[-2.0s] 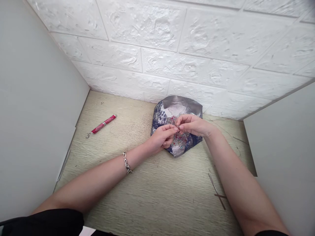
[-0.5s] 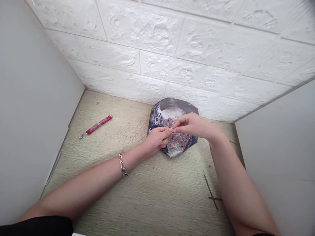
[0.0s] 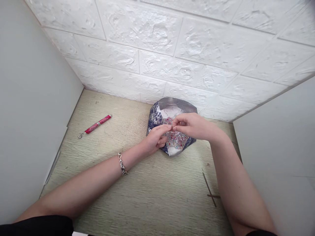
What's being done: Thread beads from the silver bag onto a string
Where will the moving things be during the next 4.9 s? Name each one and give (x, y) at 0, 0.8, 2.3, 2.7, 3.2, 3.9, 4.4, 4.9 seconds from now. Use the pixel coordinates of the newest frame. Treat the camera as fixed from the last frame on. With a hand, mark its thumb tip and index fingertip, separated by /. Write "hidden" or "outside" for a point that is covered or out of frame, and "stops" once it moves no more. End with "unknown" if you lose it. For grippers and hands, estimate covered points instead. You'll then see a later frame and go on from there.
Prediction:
right hand: (177, 128)/(175, 131) (184, 129)/(178, 134) (180, 135)/(186, 134) (178, 124)/(183, 131) (178, 127)/(176, 126) (177, 131)/(172, 130) stops

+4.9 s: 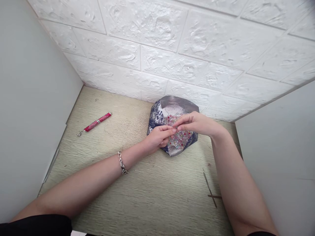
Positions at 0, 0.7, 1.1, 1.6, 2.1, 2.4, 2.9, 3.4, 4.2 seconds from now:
right hand: (178, 130)/(173, 129) (177, 128)/(175, 130) (180, 128)/(179, 131) (183, 123)/(181, 127) (188, 126)/(183, 129) (187, 127)/(183, 130) (188, 128)/(183, 130) (185, 126)/(180, 129) (179, 125)/(178, 127)

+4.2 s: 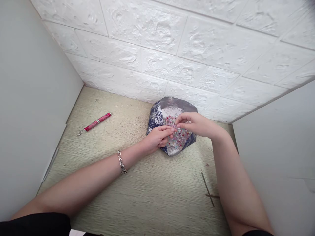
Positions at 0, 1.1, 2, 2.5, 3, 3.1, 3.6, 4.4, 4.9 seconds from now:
right hand: (178, 125)/(177, 127) (178, 127)/(173, 129) (177, 128)/(173, 131) (177, 128)/(174, 131) (178, 129)/(173, 132) (177, 129)/(173, 132) (177, 130)/(173, 132) (179, 131)/(175, 135) (179, 131)/(176, 135)

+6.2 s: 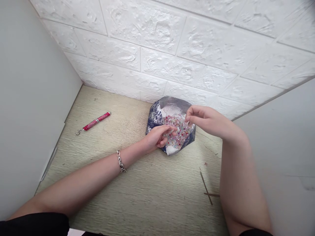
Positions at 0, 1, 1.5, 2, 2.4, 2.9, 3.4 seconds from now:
thin beaded string: (177, 128) (177, 128) (178, 132) (176, 133) (176, 133) (178, 130) (190, 121)
left hand: (170, 127)/(178, 129) (167, 123)/(177, 131) (168, 125)/(178, 133) (165, 119)/(180, 131) (161, 116)/(180, 129) (158, 115)/(178, 126) (163, 121)/(178, 131)
right hand: (189, 120)/(188, 122) (228, 87)/(231, 90) (184, 134)/(181, 134) (186, 125)/(187, 131) (188, 120)/(187, 125) (191, 110)/(187, 114) (214, 93)/(212, 95)

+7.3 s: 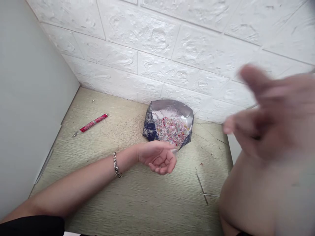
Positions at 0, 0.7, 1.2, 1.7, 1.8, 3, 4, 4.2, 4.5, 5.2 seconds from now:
thin beaded string: hidden (186, 124) (182, 134) (178, 132) (177, 132) (177, 132) (173, 128) (173, 130) stops
left hand: (175, 144)/(170, 173) (179, 155)/(181, 160) (184, 138)/(183, 132) (180, 132)/(172, 130) (179, 131)/(172, 129) (178, 132)/(168, 128) (174, 126)/(167, 129) (175, 129)/(169, 132) (176, 131)/(169, 133) (175, 132)/(174, 137)

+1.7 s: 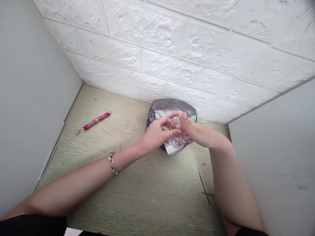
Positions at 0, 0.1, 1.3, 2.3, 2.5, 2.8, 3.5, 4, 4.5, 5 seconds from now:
thin beaded string: (181, 132) (180, 131) (180, 132) (176, 128) (177, 129) (177, 131) (176, 131) (175, 128) (175, 126) (174, 128)
left hand: (184, 132)/(175, 130) (182, 130)/(175, 128) (182, 131)/(171, 127) (178, 125)/(170, 129) (179, 129)/(172, 131) (180, 130)/(172, 132) (178, 132)/(176, 136) (176, 129)/(178, 133) (173, 130)/(177, 127) (174, 129)/(174, 130)
right hand: (180, 114)/(173, 127) (179, 115)/(170, 126) (190, 104)/(170, 107) (188, 122)/(185, 124) (187, 123)/(186, 124) (188, 124)/(187, 125) (181, 125)/(178, 126) (178, 128)/(175, 127) (178, 127)/(174, 117) (180, 126)/(175, 114)

